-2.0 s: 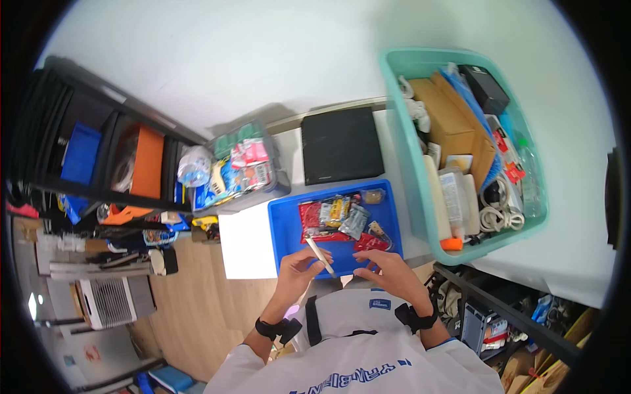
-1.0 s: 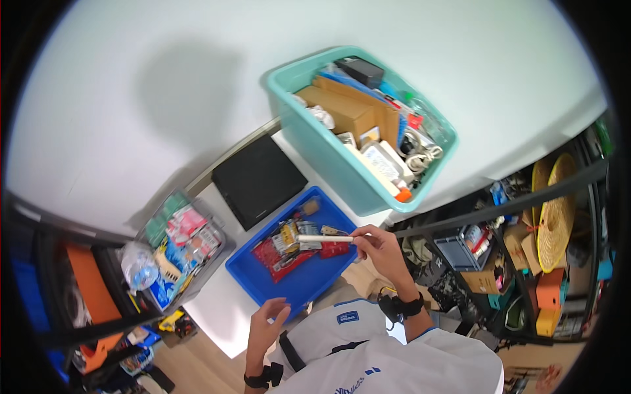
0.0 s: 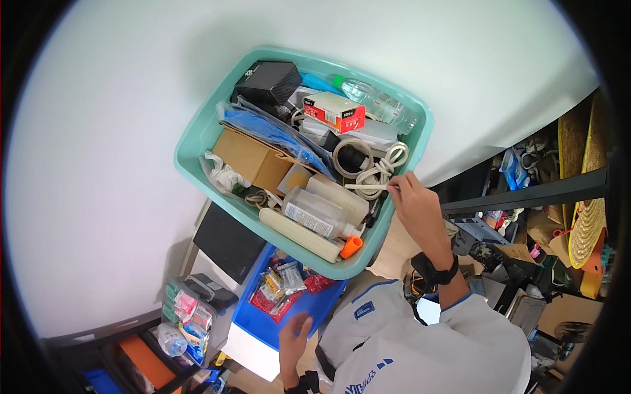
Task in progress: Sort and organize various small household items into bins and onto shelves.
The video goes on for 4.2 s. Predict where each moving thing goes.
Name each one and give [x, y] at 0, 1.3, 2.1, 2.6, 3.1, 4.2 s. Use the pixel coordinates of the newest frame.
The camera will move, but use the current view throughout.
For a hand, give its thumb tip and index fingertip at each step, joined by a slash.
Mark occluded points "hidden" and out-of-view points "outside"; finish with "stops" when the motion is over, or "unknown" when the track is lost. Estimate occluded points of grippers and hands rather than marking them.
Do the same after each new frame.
white pen: [367, 186] [355, 176] hidden hidden hidden hidden
left hand: [309, 317]/[306, 311] [319, 319]/[314, 313] [305, 321]/[298, 317] [274, 305]/[267, 304] [265, 279]/[262, 278] [283, 336]/[281, 330]
right hand: [391, 187]/[397, 184] [363, 157]/[363, 158] [376, 160]/[374, 155] [373, 207]/[371, 188] [386, 268]/[387, 251] [290, 317]/[284, 303]

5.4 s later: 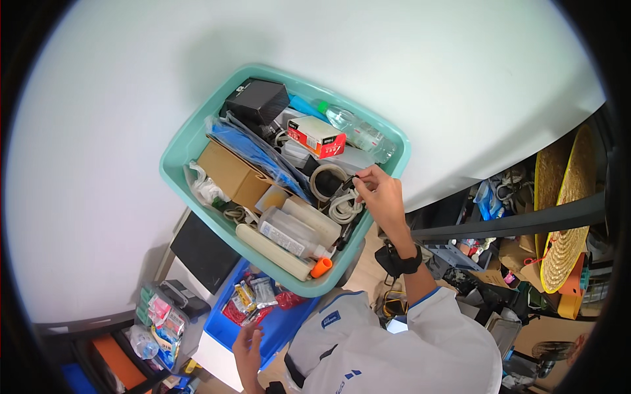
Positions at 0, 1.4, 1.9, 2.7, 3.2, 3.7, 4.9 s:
narrow yellow snack packet: [245, 295] [245, 295] [245, 295] [251, 304] [243, 365] [227, 366] [167, 348]
left hand: [257, 328]/[255, 321] [269, 325]/[265, 323] [247, 299]/[239, 300] [255, 307]/[247, 307] [251, 364]/[241, 359] [230, 371]/[225, 365] [175, 347]/[166, 343]
right hand: [356, 178]/[360, 177] [346, 194]/[346, 180] [360, 221]/[359, 214] [317, 286]/[316, 278] [253, 365]/[243, 354] [235, 377]/[222, 365] [245, 362]/[239, 348]

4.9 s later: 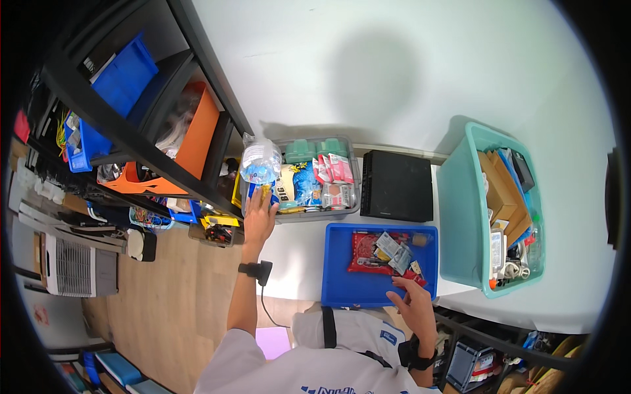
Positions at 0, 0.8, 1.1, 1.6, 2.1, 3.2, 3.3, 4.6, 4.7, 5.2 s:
clear gel pen: hidden hidden hidden hidden [422, 282] [507, 276] [514, 275] [506, 257] stops
left hand: [275, 202]/[269, 189] [353, 271]/[352, 257] [363, 266]/[363, 253] [358, 262]/[358, 258] [391, 281]/[397, 276] [483, 294]/[481, 275] [475, 300]/[474, 280] [416, 298]/[413, 295] [413, 299]/[411, 296] [403, 295]/[401, 293]
right hand: [388, 293]/[396, 277] [424, 299]/[430, 288] [437, 300]/[443, 289] [446, 300]/[450, 289] [450, 294]/[451, 279] [511, 288]/[511, 283] [518, 285]/[517, 282] [517, 254]/[516, 257] stops

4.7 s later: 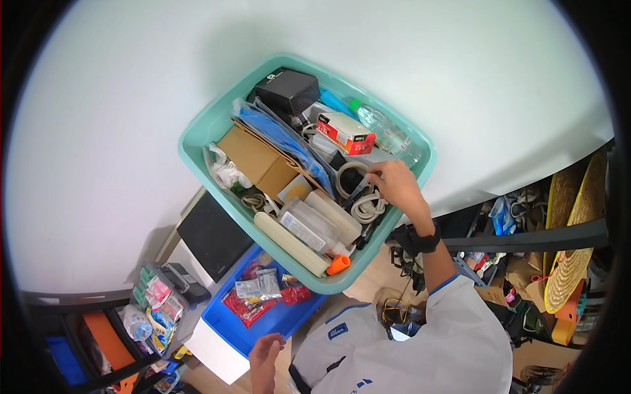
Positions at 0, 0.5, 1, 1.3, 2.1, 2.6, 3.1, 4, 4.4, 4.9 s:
clear gel pen: [357, 192] [358, 190] [360, 185] [364, 184] [363, 185] [367, 178] hidden hidden hidden hidden
white and blue Nitrobacteria packet: [247, 289] [247, 289] [247, 289] [247, 289] [247, 289] [247, 289] [249, 286] [215, 370] [198, 388] [196, 385]
left hand: [275, 339]/[277, 334] [269, 339]/[271, 334] [254, 338]/[256, 333] [252, 339]/[254, 335] [255, 333]/[255, 330] [260, 319]/[256, 317] [247, 289]/[243, 288] [223, 365]/[220, 365] [208, 374]/[192, 368] [218, 384]/[217, 376]
right hand: [369, 174]/[371, 175] [368, 175]/[372, 175] [367, 180]/[363, 169] [373, 173]/[373, 167] [367, 187]/[371, 170] [376, 172]/[377, 158] [376, 237]/[380, 213] [255, 347]/[252, 336] [227, 377]/[230, 369] [221, 377]/[226, 374]

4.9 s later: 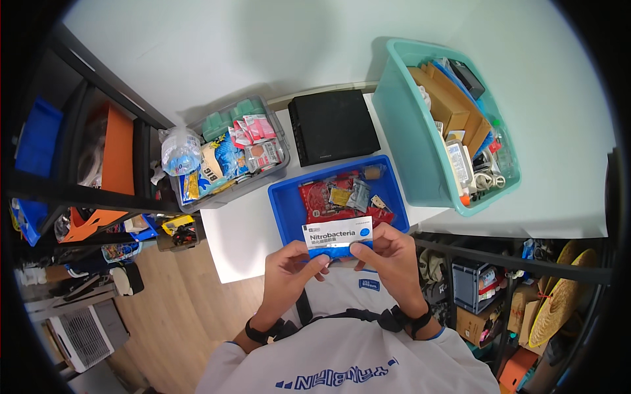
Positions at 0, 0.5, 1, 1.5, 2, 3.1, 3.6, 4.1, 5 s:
white and blue Nitrobacteria packet: [337, 238] [327, 239] [326, 240] [333, 238] [362, 224] [416, 209] [231, 189] [196, 187] [192, 202]
left hand: [323, 258]/[323, 248] [301, 256]/[309, 250] [300, 259]/[307, 251] [307, 253]/[311, 249] [332, 235]/[333, 236] [392, 222]/[386, 215] [231, 200]/[216, 200] [192, 195]/[186, 194] [194, 207]/[192, 203]
right hand: [353, 244]/[360, 243] [347, 241]/[347, 250] [352, 239]/[345, 248] [360, 235]/[348, 244] [401, 213]/[370, 228] [413, 223]/[414, 213] [386, 220]/[386, 205] [343, 234]/[346, 219] [321, 239]/[326, 223]

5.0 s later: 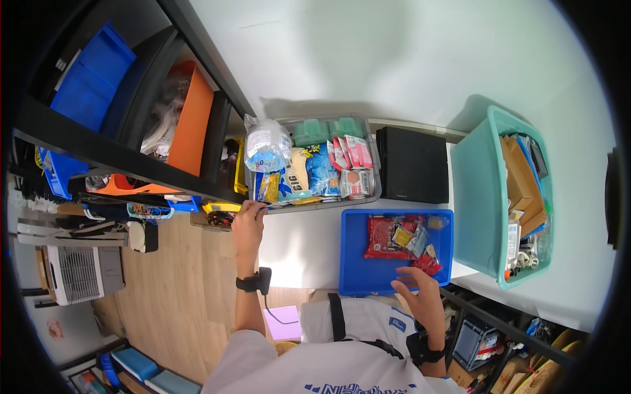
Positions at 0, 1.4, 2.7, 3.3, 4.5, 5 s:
white and blue Nitrobacteria packet: [268, 205] [261, 192] hidden hidden hidden hidden
square yellow snack packet: [402, 236] [402, 236] [402, 236] [391, 238] [424, 273] [312, 232]
left hand: [263, 206]/[261, 202] [265, 202]/[266, 200] [389, 244]/[387, 232] [385, 236]/[377, 231] [385, 280]/[379, 254] [310, 241]/[297, 229]
right hand: [394, 282]/[401, 268] [390, 286]/[397, 270] [446, 286]/[451, 274] [468, 288]/[469, 275] [429, 270]/[429, 252] [381, 265]/[387, 243]

